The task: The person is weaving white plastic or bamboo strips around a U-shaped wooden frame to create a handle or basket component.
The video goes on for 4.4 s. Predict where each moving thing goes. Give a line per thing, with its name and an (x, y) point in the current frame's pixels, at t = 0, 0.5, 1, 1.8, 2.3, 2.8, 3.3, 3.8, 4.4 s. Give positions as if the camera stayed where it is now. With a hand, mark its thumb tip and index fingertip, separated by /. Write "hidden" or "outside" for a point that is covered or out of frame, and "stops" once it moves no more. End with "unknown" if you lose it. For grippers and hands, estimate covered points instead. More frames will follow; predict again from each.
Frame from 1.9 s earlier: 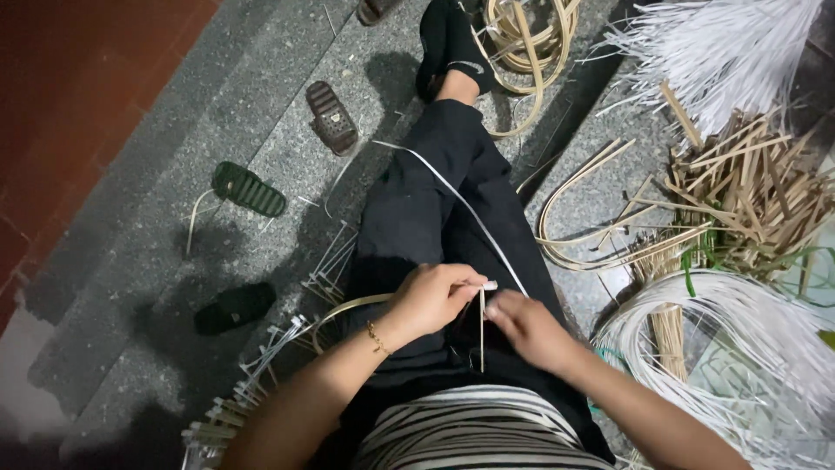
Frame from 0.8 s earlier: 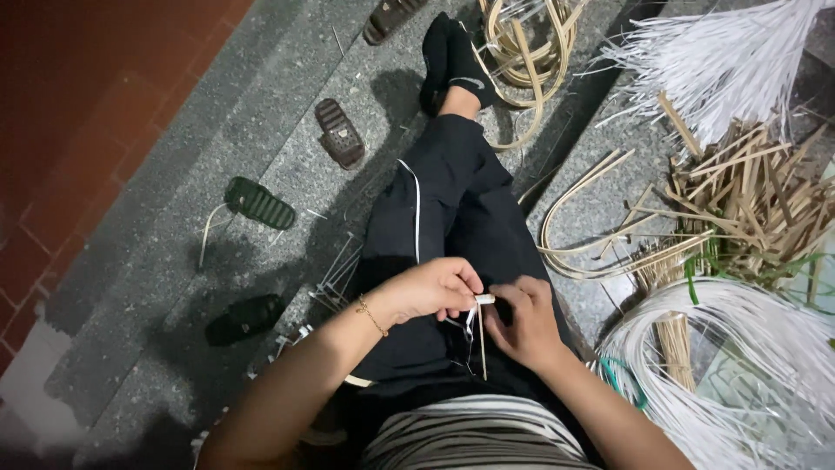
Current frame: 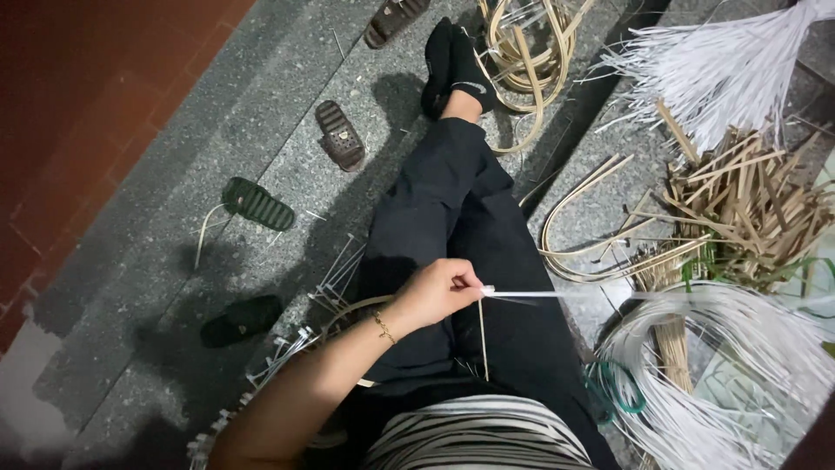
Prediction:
U-shaped bamboo frame with crossbar: (481, 333) (481, 340) (486, 337) (483, 337) (485, 334) (452, 305) (484, 315) (511, 328) (502, 303)
white plastic strip: (587, 295) (512, 266) (560, 223) (536, 353) (515, 356) (629, 277) (564, 268) (489, 288) (539, 291)
left hand: (480, 294)/(473, 293) (476, 303)/(465, 298) (471, 299)/(480, 289) (473, 297)/(468, 295) (472, 297)/(470, 297) (439, 261)/(437, 262) (450, 310)/(456, 308) (461, 292)/(468, 293) (454, 306)/(440, 305)

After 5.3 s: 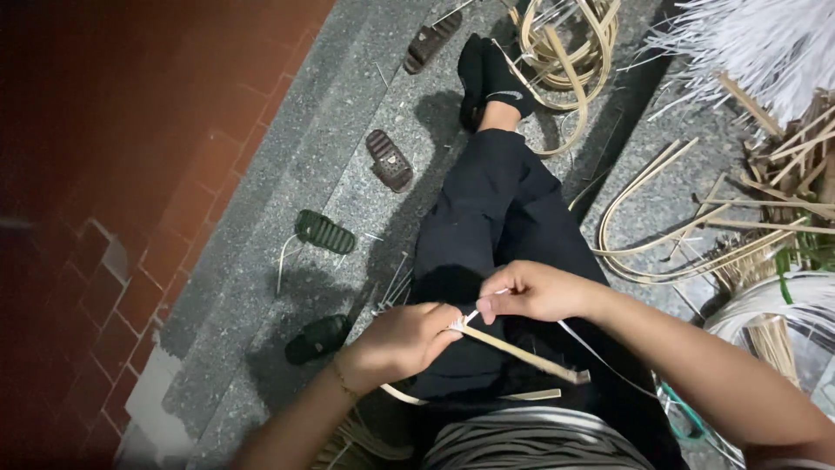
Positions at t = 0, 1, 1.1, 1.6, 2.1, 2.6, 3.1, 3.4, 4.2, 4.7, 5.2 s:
U-shaped bamboo frame with crossbar: (517, 352) (531, 315) (540, 345) (549, 356) (533, 350) (534, 341) (526, 302) (530, 344) (532, 355) stops
white plastic strip: (564, 325) (480, 334) (476, 338) (481, 323) (495, 312) (493, 297) (477, 309) (498, 317) (505, 301) (490, 330) (494, 330)
left hand: (459, 335)/(452, 328) (470, 307)/(459, 306) (473, 319)/(462, 318) (476, 324)/(467, 329) (475, 325)/(477, 326) (470, 320)/(475, 321) (465, 300)/(473, 291) (479, 318)/(470, 311) (486, 334)/(479, 328) (490, 328)/(480, 329) (496, 334)/(490, 332)
right hand: (481, 313)/(491, 325) (500, 368)/(491, 379) (483, 359)/(472, 370) (492, 342)/(481, 350) (512, 310)/(515, 320) (514, 282)/(510, 288) (501, 353)/(487, 338) (512, 322)/(487, 300) (521, 285)/(519, 297) (502, 350)/(491, 348) (507, 346)/(502, 347)

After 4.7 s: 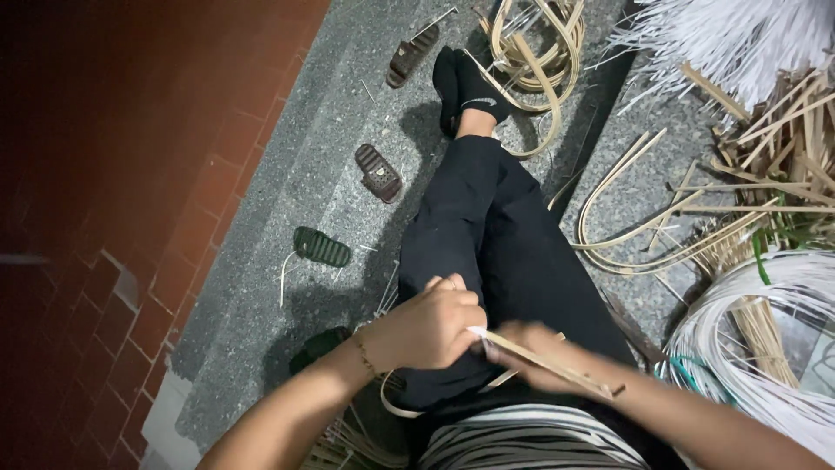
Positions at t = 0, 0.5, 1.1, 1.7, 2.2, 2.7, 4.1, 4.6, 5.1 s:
U-shaped bamboo frame with crossbar: (524, 354) (523, 353) (515, 364) (513, 368) (511, 349) (508, 346) (504, 348) (501, 344) (502, 352)
white plastic strip: (480, 336) (484, 336) (492, 308) (523, 348) (491, 358) (490, 341) (494, 343) (495, 340) (498, 346)
left hand: (477, 333)/(468, 335) (483, 339)/(477, 337) (478, 352)/(468, 349) (486, 368)/(480, 356) (482, 341)/(480, 339) (485, 342)/(472, 342) (491, 350)/(478, 347) (492, 348)/(478, 344) (495, 353)/(483, 349)
right hand: (495, 355)/(486, 354) (499, 351)/(496, 352) (508, 298)/(506, 305) (500, 332)/(485, 335) (509, 375)/(507, 378) (505, 356)/(504, 359) (512, 352)/(505, 353) (512, 346)/(512, 346) (511, 348)/(511, 349)

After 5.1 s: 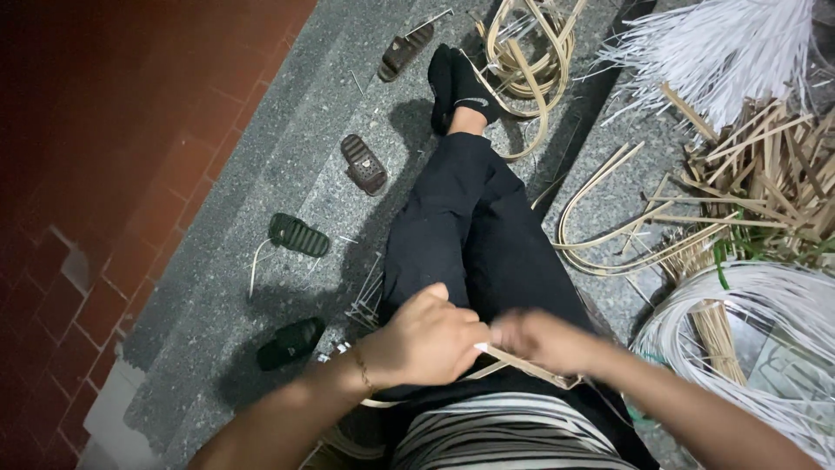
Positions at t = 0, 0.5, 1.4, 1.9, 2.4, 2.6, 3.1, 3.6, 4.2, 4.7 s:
U-shaped bamboo frame with crossbar: (489, 350) (489, 351) (483, 352) (480, 360) (481, 335) (480, 360) (478, 354) (472, 334) (472, 350) (460, 350)
white plastic strip: (483, 346) (492, 331) (490, 331) (489, 354) (489, 364) (495, 333) (496, 335) (491, 345) (491, 358) (499, 340)
left hand: (482, 350)/(470, 346) (482, 349)/(473, 344) (481, 351)/(470, 350) (483, 367)/(476, 358) (483, 338)/(471, 339) (486, 369)/(475, 360) (483, 362)/(470, 358) (482, 344)/(471, 342) (491, 363)/(483, 358) (493, 370)/(485, 357)
right hand: (495, 349)/(493, 351) (503, 329)/(498, 331) (501, 329)/(501, 334) (501, 351)/(492, 353) (502, 397)/(507, 406) (508, 324)/(510, 332) (518, 331)/(516, 342) (515, 370)/(507, 369) (507, 370)/(504, 372) (512, 338)/(510, 345)

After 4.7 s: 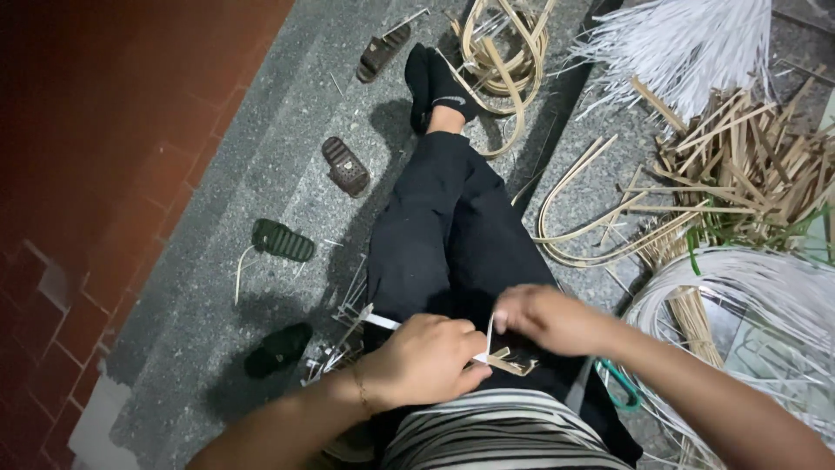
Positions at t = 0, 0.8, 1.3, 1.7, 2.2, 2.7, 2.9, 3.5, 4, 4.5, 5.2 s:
U-shaped bamboo frame with crossbar: (450, 346) (449, 345) (433, 336) (434, 341) (427, 327) (428, 325) (424, 331) (426, 314) (422, 309) (419, 299) (404, 282)
white plastic strip: (489, 334) (488, 355) (491, 336) (489, 359) (492, 351) (493, 357) (496, 334) (498, 335) (503, 318) (494, 307) (430, 311)
left hand: (484, 365)/(476, 352) (484, 360)/(481, 361) (483, 364)/(469, 357) (489, 373)/(482, 362) (483, 349)/(473, 345) (488, 349)/(481, 348) (491, 355)/(476, 352) (499, 339)/(493, 330) (493, 326)/(483, 325) (488, 321)/(490, 314) (461, 297)/(473, 284)
right hand: (502, 332)/(500, 339) (502, 345)/(497, 355) (507, 339)/(500, 345) (501, 356)/(495, 362) (509, 373)/(515, 376) (508, 378)/(503, 384) (514, 334)/(516, 335) (513, 353)/(515, 353) (519, 344)/(520, 331) (506, 298)/(501, 282) (474, 324)/(467, 300)

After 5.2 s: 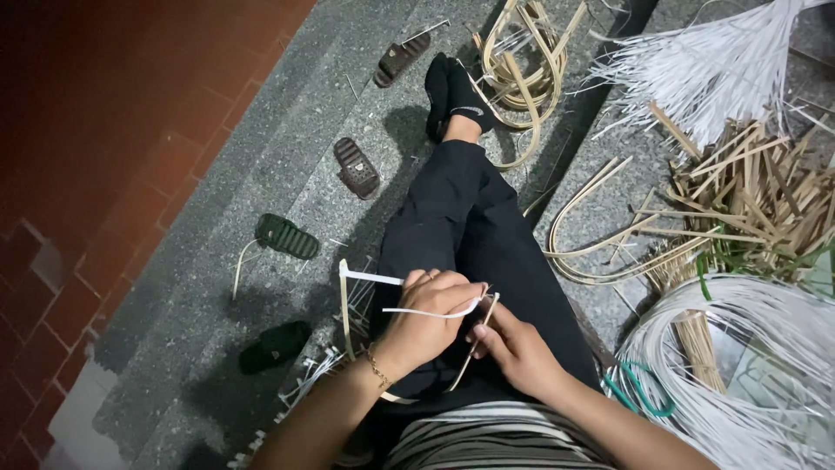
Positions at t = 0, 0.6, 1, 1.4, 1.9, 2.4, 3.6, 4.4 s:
U-shaped bamboo frame with crossbar: (411, 285) (409, 287) (382, 353) (397, 318) (408, 313) (404, 315) (409, 318) (396, 317)
white plastic strip: (437, 315) (441, 334) (394, 283) (439, 288) (484, 257) (478, 320) (490, 273) (484, 318)
left hand: (469, 302)/(482, 290) (484, 312)/(486, 290) (446, 318)/(451, 329) (483, 301)/(483, 300) (490, 311)/(478, 309) (477, 304)/(476, 302) (496, 323)/(491, 312) (482, 318)/(481, 307)
right hand: (478, 330)/(471, 305) (472, 329)/(470, 320) (461, 331)/(454, 312) (492, 299)/(488, 273) (475, 256)/(490, 274) (475, 360)/(477, 350) (487, 298)/(488, 321) (502, 366)/(500, 350)

